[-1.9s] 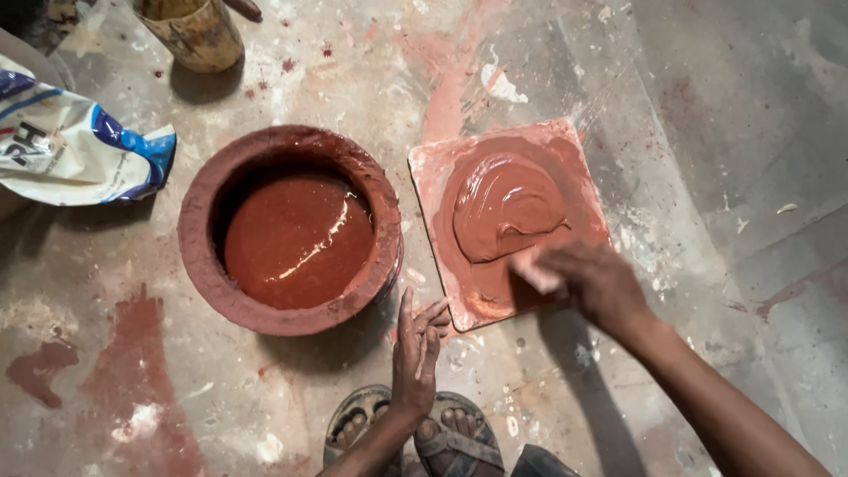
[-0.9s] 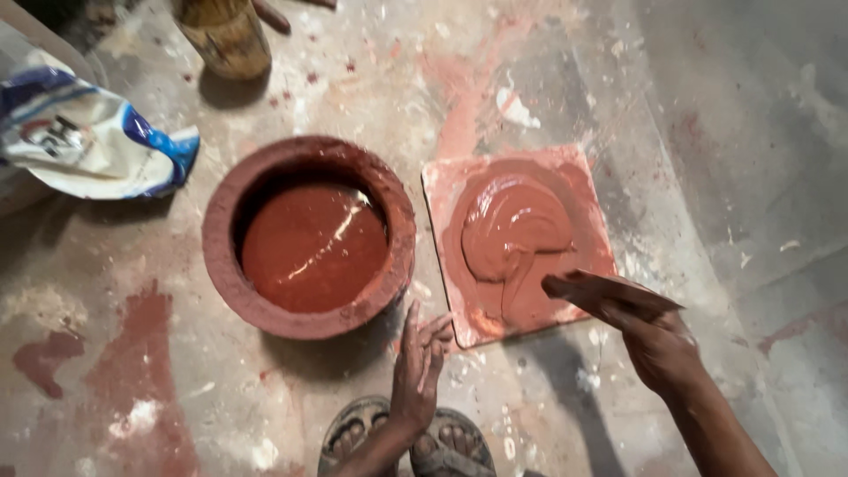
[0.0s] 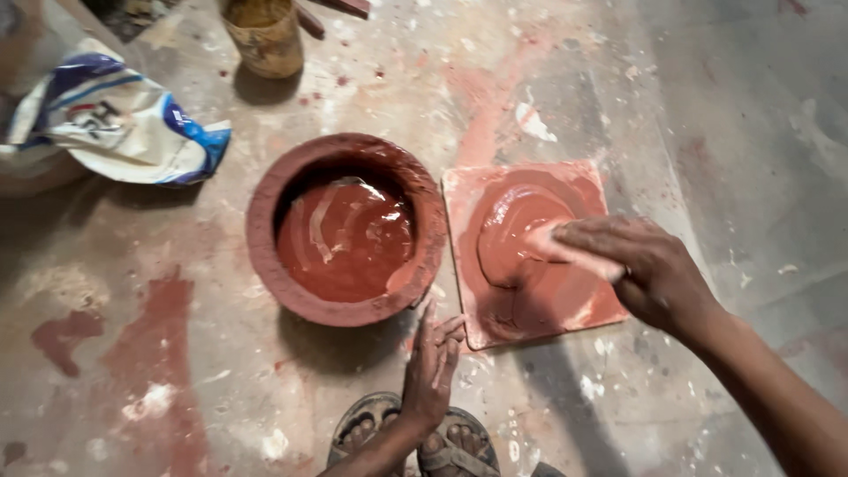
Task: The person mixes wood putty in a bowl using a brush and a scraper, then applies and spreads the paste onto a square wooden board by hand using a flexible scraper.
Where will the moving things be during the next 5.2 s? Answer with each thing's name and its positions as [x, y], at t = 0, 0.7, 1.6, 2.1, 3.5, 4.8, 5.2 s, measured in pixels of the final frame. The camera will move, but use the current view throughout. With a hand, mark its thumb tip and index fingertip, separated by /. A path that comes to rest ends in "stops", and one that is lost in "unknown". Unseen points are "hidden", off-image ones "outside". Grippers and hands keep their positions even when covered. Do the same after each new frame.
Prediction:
flat rectangular putty scraper: [578, 252] [557, 333] [468, 246] [549, 277] [595, 270] [554, 263] [576, 296]
right hand: [610, 258]/[557, 244] [576, 347]/[546, 325] [485, 239]/[435, 261] [572, 281]/[540, 266] [600, 273]/[579, 251] [576, 268]/[548, 250] [596, 305]/[565, 287]

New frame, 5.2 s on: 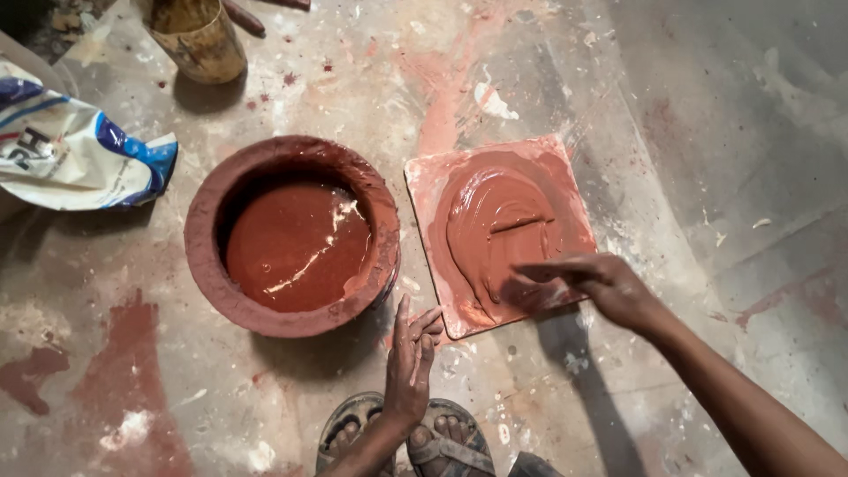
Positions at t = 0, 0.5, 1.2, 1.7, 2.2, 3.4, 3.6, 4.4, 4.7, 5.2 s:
flat rectangular putty scraper: [546, 274] [560, 245] [584, 267] [407, 239] [567, 218] [533, 282] [537, 310] [531, 303] [579, 237] [389, 258]
right hand: [566, 281]/[535, 266] [581, 253]/[558, 237] [594, 274]/[581, 260] [429, 241]/[376, 243] [593, 220]/[570, 200] [552, 294]/[526, 276] [564, 312]/[541, 294] [558, 301]/[524, 292] [578, 249]/[555, 228] [407, 258]/[357, 266]

